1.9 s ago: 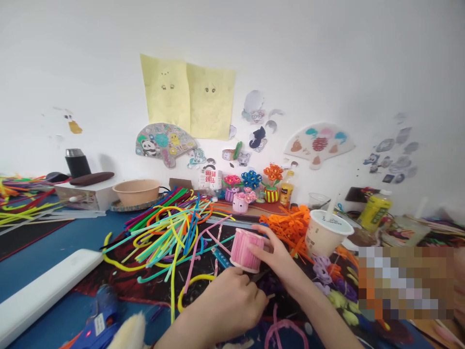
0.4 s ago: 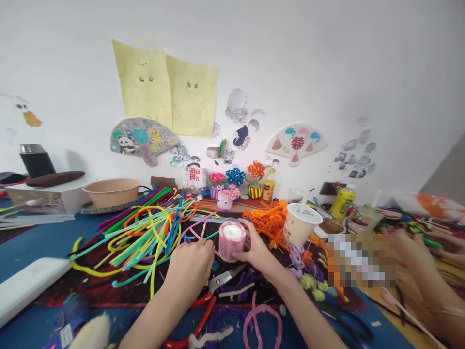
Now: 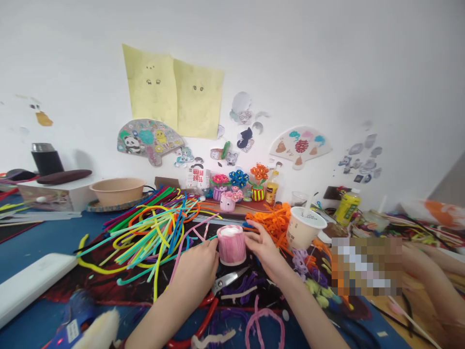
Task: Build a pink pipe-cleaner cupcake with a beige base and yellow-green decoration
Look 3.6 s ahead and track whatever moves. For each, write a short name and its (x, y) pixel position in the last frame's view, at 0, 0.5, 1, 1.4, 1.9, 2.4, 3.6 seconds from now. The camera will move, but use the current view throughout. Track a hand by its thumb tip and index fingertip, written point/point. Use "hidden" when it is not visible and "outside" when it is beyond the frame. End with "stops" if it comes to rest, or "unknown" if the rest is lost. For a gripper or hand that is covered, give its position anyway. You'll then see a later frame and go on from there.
left hand: (214, 253)/(219, 249) (225, 246)/(224, 234) (224, 240)/(226, 228) (219, 240)/(227, 237) (238, 258)/(241, 282) (233, 273)/(242, 290) (213, 220)/(211, 220)
right hand: (241, 236)/(246, 222) (241, 236)/(242, 221) (244, 236)/(240, 222) (235, 245)/(237, 228) (231, 260)/(236, 231) (230, 256)/(241, 223) (231, 262)/(237, 234)

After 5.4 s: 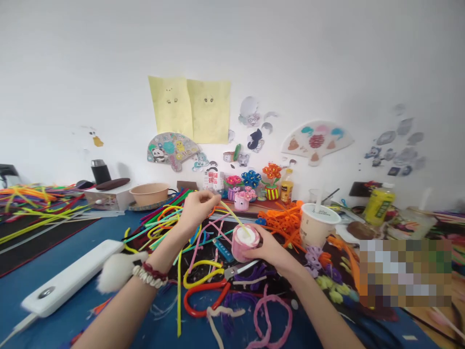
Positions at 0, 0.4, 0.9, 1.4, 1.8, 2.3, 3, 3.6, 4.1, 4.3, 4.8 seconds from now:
pale yellow-green pipe cleaner: (232, 215) (244, 227) (246, 228) (248, 225) (258, 219) (278, 220) (271, 213) (253, 219) (288, 263) (275, 262) (276, 257)
left hand: (221, 196)/(219, 201) (233, 203)/(230, 203) (231, 210)/(227, 211) (232, 206)/(232, 210) (236, 206)/(238, 212) (259, 227)/(256, 236) (261, 227)/(257, 231) (252, 214)/(251, 220) (255, 223)/(258, 226) (257, 227)/(259, 229) (257, 232)/(255, 237)
right hand: (242, 256)/(243, 229) (240, 254)/(242, 225) (241, 252)/(243, 224) (242, 243)/(245, 221) (258, 220)/(257, 215) (259, 223)/(259, 222) (261, 218)/(262, 227) (255, 221)/(256, 228) (257, 223)/(260, 235) (256, 226)/(258, 235) (258, 227)/(260, 236)

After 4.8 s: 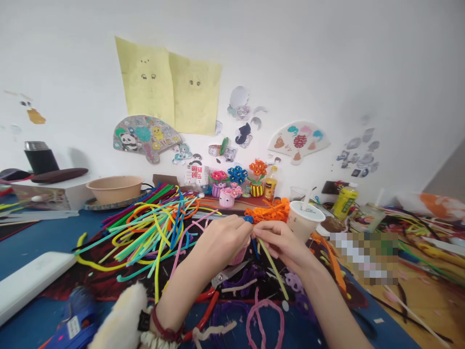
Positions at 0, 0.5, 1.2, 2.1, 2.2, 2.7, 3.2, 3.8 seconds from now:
pale yellow-green pipe cleaner: (271, 262) (257, 267) (277, 262) (273, 261) (267, 260) (247, 232) (244, 239) (245, 222)
left hand: (249, 234)/(247, 240) (246, 230)/(243, 241) (250, 232)/(249, 238) (251, 225)/(248, 233) (248, 222)/(247, 231) (248, 232)/(246, 239) (248, 245)/(243, 251) (247, 220)/(245, 229)
right hand: (252, 229)/(252, 239) (250, 228)/(249, 239) (252, 232)/(260, 248) (248, 226)/(251, 239) (246, 224)/(249, 238) (245, 233)/(247, 245) (244, 237)/(247, 252) (246, 226)/(239, 228)

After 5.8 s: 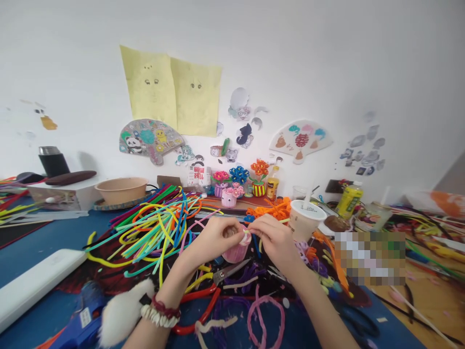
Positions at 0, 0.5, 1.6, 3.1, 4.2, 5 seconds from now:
pale yellow-green pipe cleaner: (246, 231) (249, 225) (246, 219) (252, 228) (248, 226) (242, 225)
left hand: (246, 234)/(244, 241) (249, 228)/(243, 236) (246, 217)/(245, 228) (253, 240)/(252, 248) (259, 228)/(248, 242) (245, 216)/(242, 229)
right hand: (254, 226)/(247, 235) (256, 225)/(246, 228) (254, 222)/(245, 223) (259, 228)/(247, 234) (258, 225)/(247, 228) (243, 233)/(236, 240)

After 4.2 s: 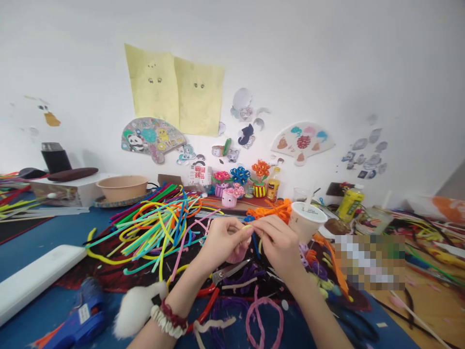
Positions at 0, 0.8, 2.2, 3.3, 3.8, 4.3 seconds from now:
left hand: (260, 228)/(248, 242) (246, 216)/(243, 229) (252, 223)/(247, 231) (249, 225)/(247, 233) (249, 224)/(249, 229) (255, 223)/(254, 226)
right hand: (258, 225)/(247, 228) (243, 233)/(236, 240) (255, 218)/(261, 216) (247, 230)/(250, 233) (249, 226)/(251, 230) (255, 223)/(255, 225)

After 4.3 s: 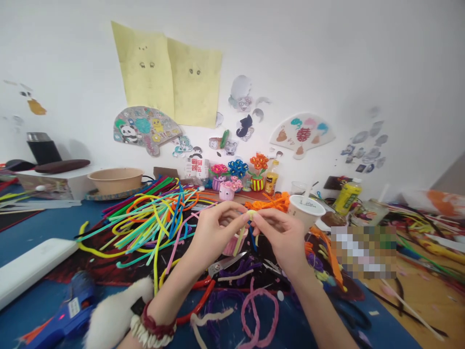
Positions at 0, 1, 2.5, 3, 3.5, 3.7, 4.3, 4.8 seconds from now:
pale yellow-green pipe cleaner: (249, 217) (246, 240) (244, 219) (242, 235) (245, 216) (246, 220) (245, 232) (243, 217)
left hand: (252, 216)/(251, 219) (254, 236)/(245, 248) (246, 218)/(240, 225) (243, 234)/(241, 240) (246, 215)/(243, 220) (245, 219)/(243, 226) (246, 230)/(244, 236) (245, 217)/(243, 223)
right hand: (252, 216)/(252, 218) (244, 236)/(244, 242) (246, 223)/(244, 235) (240, 236)/(242, 244) (246, 219)/(246, 229) (249, 217)/(247, 229) (244, 231)/(245, 236) (243, 221)/(243, 226)

